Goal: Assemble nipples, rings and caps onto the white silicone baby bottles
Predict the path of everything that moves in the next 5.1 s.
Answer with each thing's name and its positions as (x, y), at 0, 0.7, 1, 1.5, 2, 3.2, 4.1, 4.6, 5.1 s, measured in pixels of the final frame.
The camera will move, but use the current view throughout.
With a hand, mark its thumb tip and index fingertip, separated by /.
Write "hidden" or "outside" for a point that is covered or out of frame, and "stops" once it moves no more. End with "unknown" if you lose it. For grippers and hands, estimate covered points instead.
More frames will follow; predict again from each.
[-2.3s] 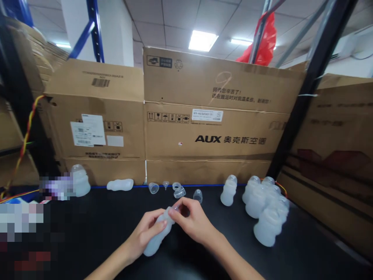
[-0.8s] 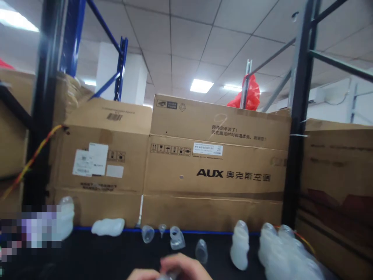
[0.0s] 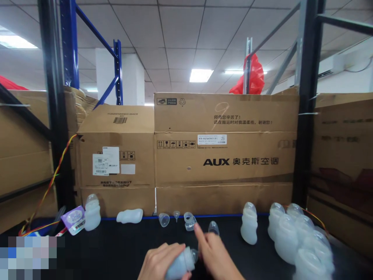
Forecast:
white silicone baby bottle: (178, 265) (171, 261) (173, 265) (160, 246) (165, 242) (175, 248) (257, 256) stops
clear dome cap: (213, 229) (189, 248) (192, 251) (159, 226) (165, 222) (174, 227) (258, 237) stops
clear plastic wrapper: (190, 225) (190, 225) (190, 225) (195, 236) (334, 229) hidden hidden hidden hidden
left hand: (187, 279)/(186, 252) (177, 269)/(174, 248) (185, 270)/(184, 249) (161, 237)/(159, 225) (167, 240)/(163, 226) (177, 264)/(172, 231) outside/(196, 265) outside/(192, 256) (172, 250)/(172, 260)
right hand: (196, 227)/(198, 253) (185, 260)/(184, 248) (188, 246)/(187, 250) (199, 242)/(191, 224) (330, 240)/(345, 213) (295, 256)/(309, 230) (238, 253)/(261, 229) (182, 234)/(177, 216) (174, 237)/(175, 224)

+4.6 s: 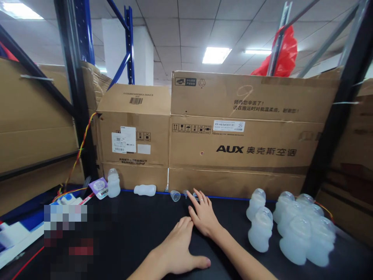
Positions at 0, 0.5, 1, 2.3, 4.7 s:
clear silicone nipple: (186, 194) (187, 195) (194, 227) (197, 226) (205, 236)
clear screw ring: (196, 197) (193, 199) (198, 229) (198, 229) (212, 240)
left hand: (208, 268)/(202, 224) (185, 218)/(185, 226) (190, 230)/(196, 226) (192, 227)/(198, 229) (197, 238)/(199, 211)
right hand: (192, 208)/(188, 193) (185, 209)/(186, 199) (202, 255)/(192, 235) (201, 240)/(199, 210) (202, 237)/(207, 204)

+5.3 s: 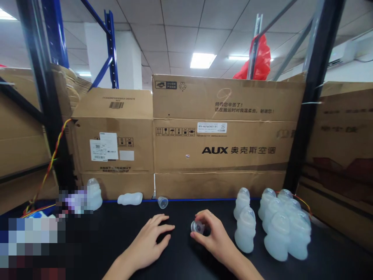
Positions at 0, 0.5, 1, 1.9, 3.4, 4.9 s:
white silicone baby bottle: (130, 199) (126, 200) (133, 210) (166, 234) (171, 245) (170, 248)
clear silicone nipple: (196, 226) hidden hidden (191, 227) (196, 238) (199, 241)
clear screw ring: (198, 228) (194, 230) (191, 229) (185, 228) (190, 240) (191, 243)
left hand: (166, 236)/(175, 228) (141, 208)/(139, 195) (145, 210)/(141, 199) (169, 226)/(167, 216) (175, 231)/(175, 227) (177, 231)/(176, 229)
right hand: (194, 234)/(196, 226) (190, 240)/(189, 226) unknown

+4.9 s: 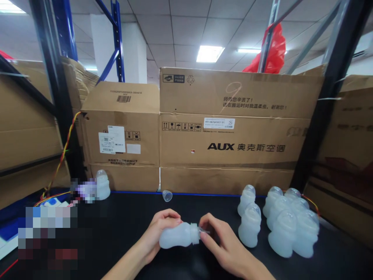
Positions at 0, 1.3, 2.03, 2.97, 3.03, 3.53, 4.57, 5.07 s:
white silicone baby bottle: (176, 236) (183, 239) (181, 241) (165, 217) (164, 216) (161, 221) (163, 232) (166, 232)
clear dome cap: (167, 196) (167, 196) (167, 196) (168, 196) (168, 200) (167, 180) (164, 207) (175, 187)
clear silicone nipple: (203, 232) (201, 231) (194, 232) (165, 199) (163, 198) (163, 200) (168, 204) (171, 206)
clear screw ring: (195, 233) (195, 233) (189, 235) (165, 207) (164, 205) (162, 208) (164, 215) (170, 214)
left hand: (181, 222)/(180, 220) (185, 248)/(194, 224) (192, 242)/(193, 225) unknown
right hand: (199, 234)/(201, 237) (200, 227)/(203, 241) (204, 217)/(196, 234) (167, 211)/(164, 202) (167, 209)/(165, 200) (168, 179)/(170, 176) (160, 208)/(163, 211) (174, 177)/(171, 181)

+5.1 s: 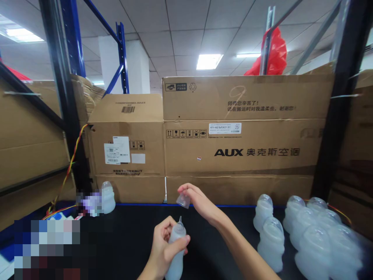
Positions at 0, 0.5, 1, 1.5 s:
clear dome cap: (184, 200) (180, 222) stops
left hand: (189, 236)/(178, 237) (193, 239)/(185, 223) (194, 241)/(189, 236) unknown
right hand: (182, 188)/(178, 192) (180, 233)/(173, 224) (179, 235)/(179, 227) (183, 220)/(182, 215)

